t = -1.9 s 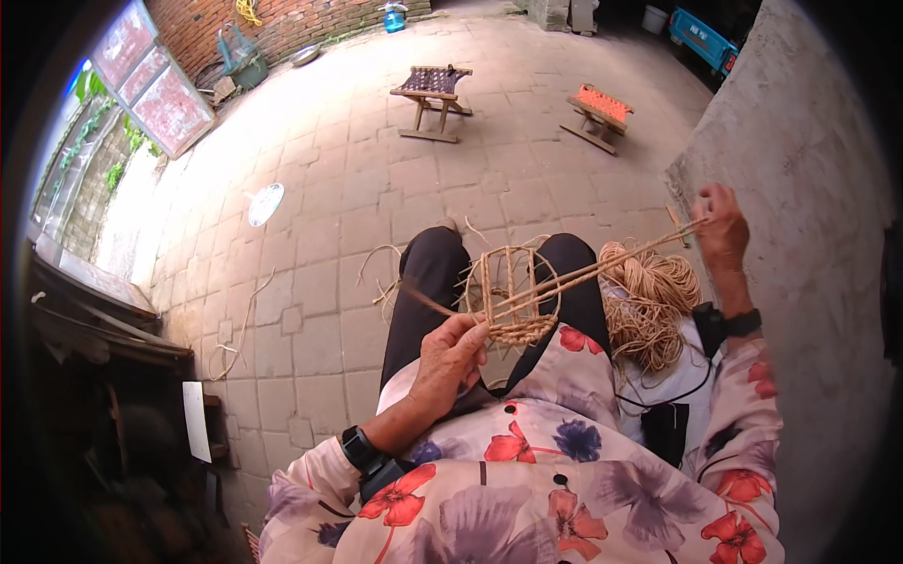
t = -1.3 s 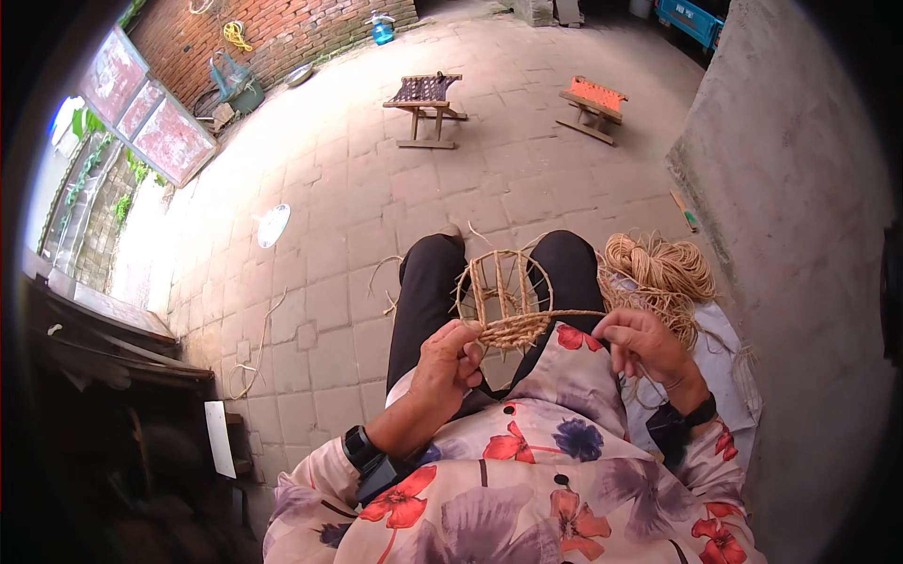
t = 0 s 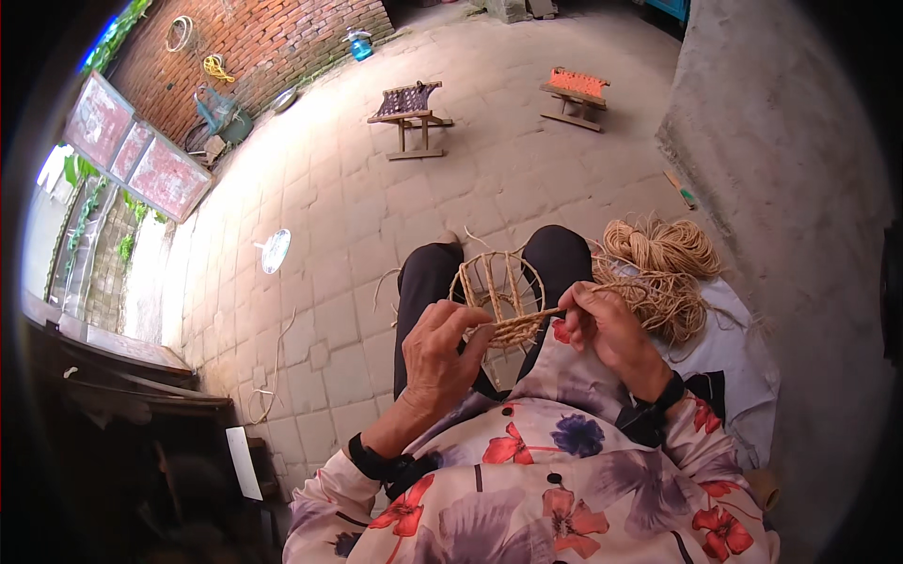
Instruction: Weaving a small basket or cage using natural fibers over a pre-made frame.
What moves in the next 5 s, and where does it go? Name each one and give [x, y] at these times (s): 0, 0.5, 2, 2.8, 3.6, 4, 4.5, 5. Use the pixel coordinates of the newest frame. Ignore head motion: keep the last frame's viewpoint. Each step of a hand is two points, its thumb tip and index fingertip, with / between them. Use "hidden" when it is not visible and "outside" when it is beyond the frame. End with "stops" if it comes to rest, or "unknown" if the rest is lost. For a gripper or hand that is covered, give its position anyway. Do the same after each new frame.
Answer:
twisted fiber weaving cord: [543, 314] [541, 211] [592, 316] [528, 306] [535, 287] [449, 221] [578, 318] [575, 333]
left hand: [483, 326]/[477, 317] [502, 316]/[494, 317] [529, 315]/[527, 311] [507, 291]/[529, 260] [516, 297]/[513, 269] [292, 90]/[326, 40] [528, 304]/[526, 282] [528, 310]/[528, 305]
right hand: [581, 282]/[565, 305] [495, 261]/[489, 261] [705, 303]/[707, 322] [529, 316]/[537, 316] [548, 292]/[547, 289] [519, 310]/[522, 297] [641, 300]/[628, 318] [623, 330]/[617, 351]

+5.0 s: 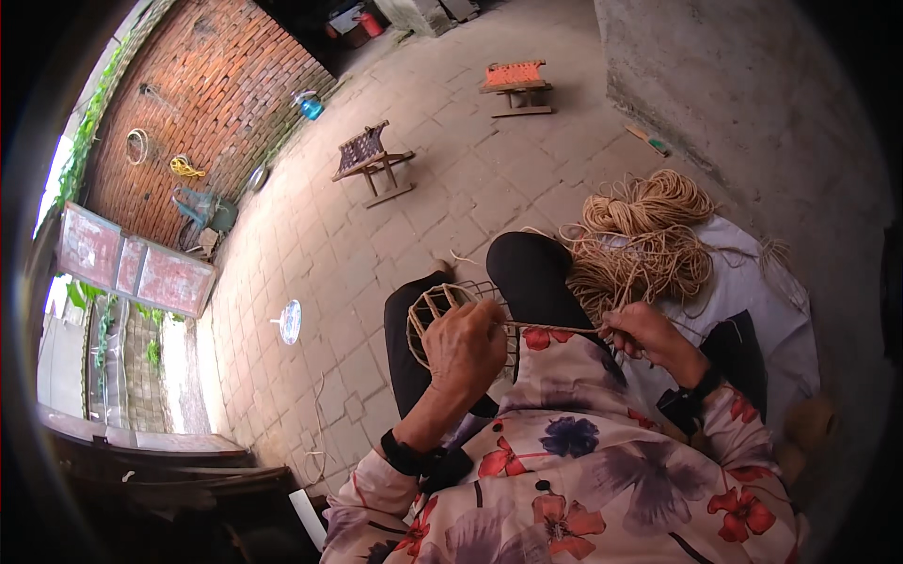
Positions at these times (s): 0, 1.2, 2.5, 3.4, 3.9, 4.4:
twisted fiber weaving cord: [562, 329] [509, 317] [481, 280] [382, 388] [387, 338] [403, 307]
left hand: [497, 325]/[496, 320] [474, 327]/[494, 307] [433, 315]/[446, 265] [280, 421]/[277, 410] [417, 371]/[406, 358] [407, 337]/[393, 309]
right hand: [609, 312]/[610, 333] [525, 316]/[523, 301] [485, 372]/[484, 340] [466, 374]/[443, 361] [472, 368]/[445, 350] [467, 368]/[455, 357]

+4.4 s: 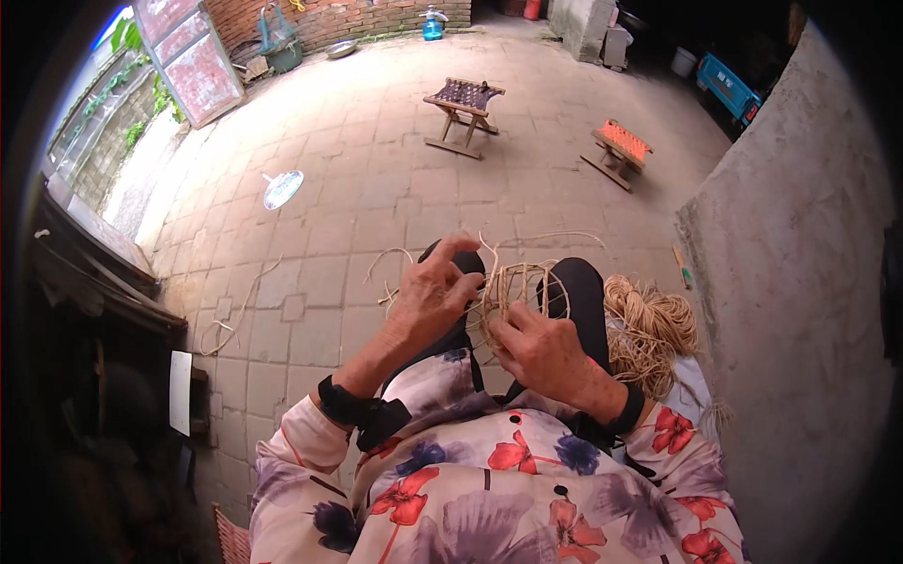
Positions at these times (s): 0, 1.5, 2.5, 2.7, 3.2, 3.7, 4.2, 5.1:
twisted fiber weaving cord: [491, 257] [346, 324] [362, 276] [427, 259] [440, 279] [448, 270] [447, 265] [487, 253]
left hand: [476, 286]/[476, 251] [177, 292]/[178, 270] [256, 171]/[212, 132] [344, 249]/[317, 225] [466, 351]/[480, 324] [484, 365]/[489, 345] [452, 318]/[442, 322] [452, 317]/[451, 316]
right hand: [506, 348]/[504, 332] [498, 350]/[506, 329] [504, 326]/[513, 318] [497, 323]/[508, 313] [500, 352]/[505, 338] [500, 355]/[500, 346] [506, 320]/[496, 315] [565, 304]/[559, 319]

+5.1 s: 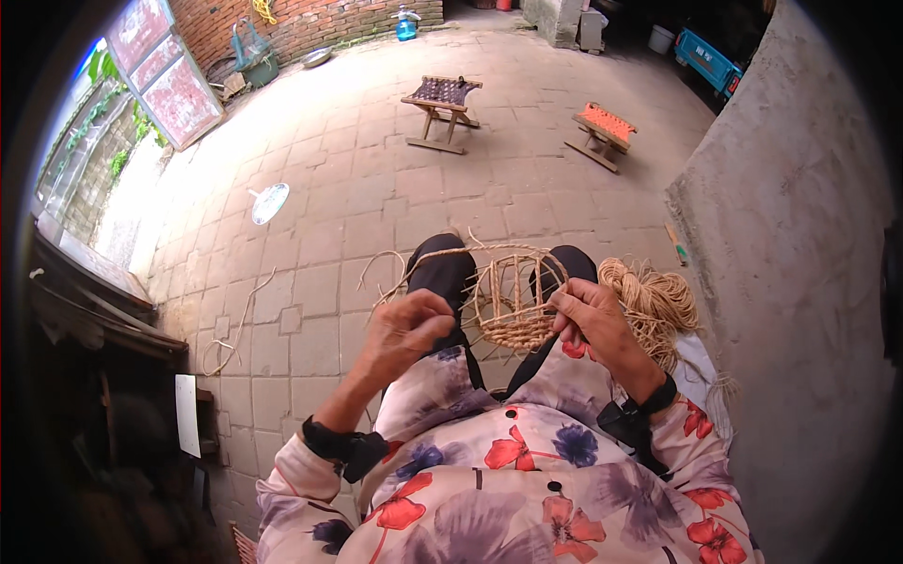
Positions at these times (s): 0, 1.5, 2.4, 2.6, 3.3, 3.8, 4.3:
twisted fiber weaving cord: [473, 248] [469, 283] [550, 269] [516, 267] [556, 290] [592, 335] [555, 318]
left hand: [443, 316]/[442, 315] [475, 339]/[484, 313] [517, 320]/[513, 316] [518, 316]/[516, 312] [516, 323]/[518, 317] [547, 318]/[549, 311] [544, 309]/[548, 298]
right hand: [556, 293]/[551, 308] [533, 320]/[525, 300] [593, 271]/[581, 280] [536, 263]/[529, 261] [588, 304]/[585, 284] [687, 308]/[686, 327] [563, 329]/[565, 318]

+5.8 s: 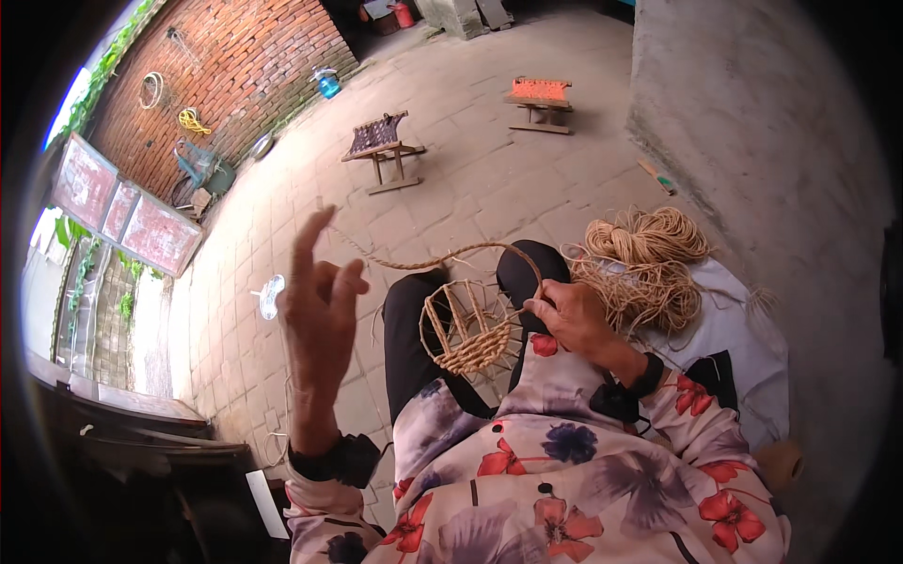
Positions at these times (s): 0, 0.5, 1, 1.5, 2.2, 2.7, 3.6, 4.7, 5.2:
twisted fiber weaving cord: [459, 251] [534, 305] [550, 295] [517, 305] [451, 321] [480, 294] [430, 340] [446, 358] [446, 352]
left hand: [363, 270]/[342, 219] [499, 316]/[492, 314] [488, 312]/[487, 305] [499, 321]/[504, 307] [434, 342]/[445, 326] [462, 330]/[474, 288] [419, 353]/[417, 346] [449, 365]/[438, 360] [435, 363]/[426, 361]
right hand: [530, 301]/[540, 302] [549, 300]/[564, 300] [513, 325]/[511, 318] [529, 314]/[514, 312] [461, 320]/[457, 332] [480, 322]/[483, 312] [465, 336]/[459, 330] [458, 347]/[454, 338] [460, 338]/[452, 325]

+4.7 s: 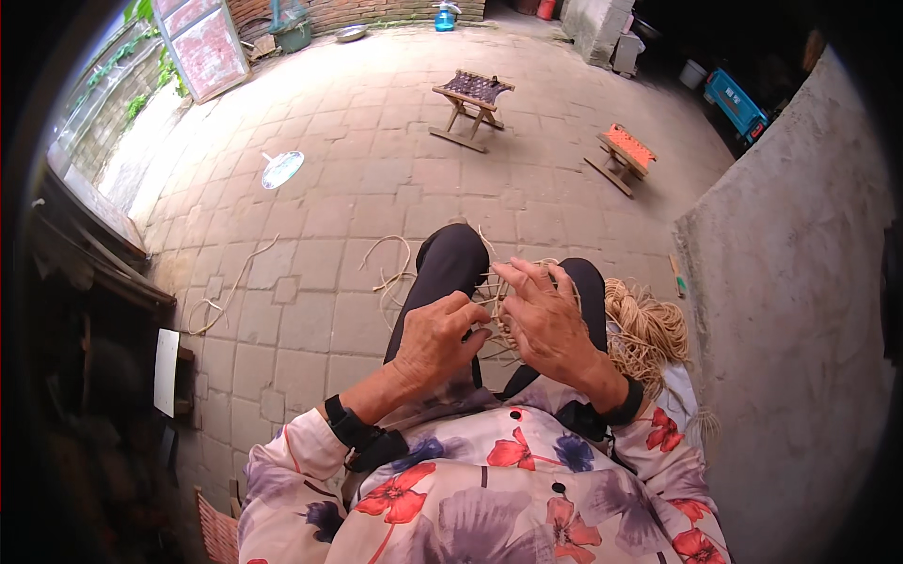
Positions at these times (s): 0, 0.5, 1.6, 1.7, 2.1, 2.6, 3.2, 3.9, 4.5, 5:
twisted fiber weaving cord: [488, 324] [486, 319] [459, 316] [461, 318] [440, 294] [514, 271] [520, 264] [434, 276] [482, 355] [457, 316]
left hand: [485, 333]/[481, 322] [468, 322]/[462, 316] [442, 330]/[455, 300] [464, 337]/[469, 314] [463, 329]/[460, 328] [506, 314]/[498, 305] [522, 269]/[516, 261] [488, 335]/[494, 322] [486, 339]/[482, 327] [450, 279]/[437, 313]
right hand: [511, 321]/[510, 311] [520, 313]/[520, 298] [537, 360]/[552, 304] [533, 364]/[546, 310] [520, 356]/[527, 314] [512, 352]/[515, 322] [519, 338]/[505, 310] [502, 345]/[495, 329] [503, 345]/[492, 319] [522, 310]/[512, 307]

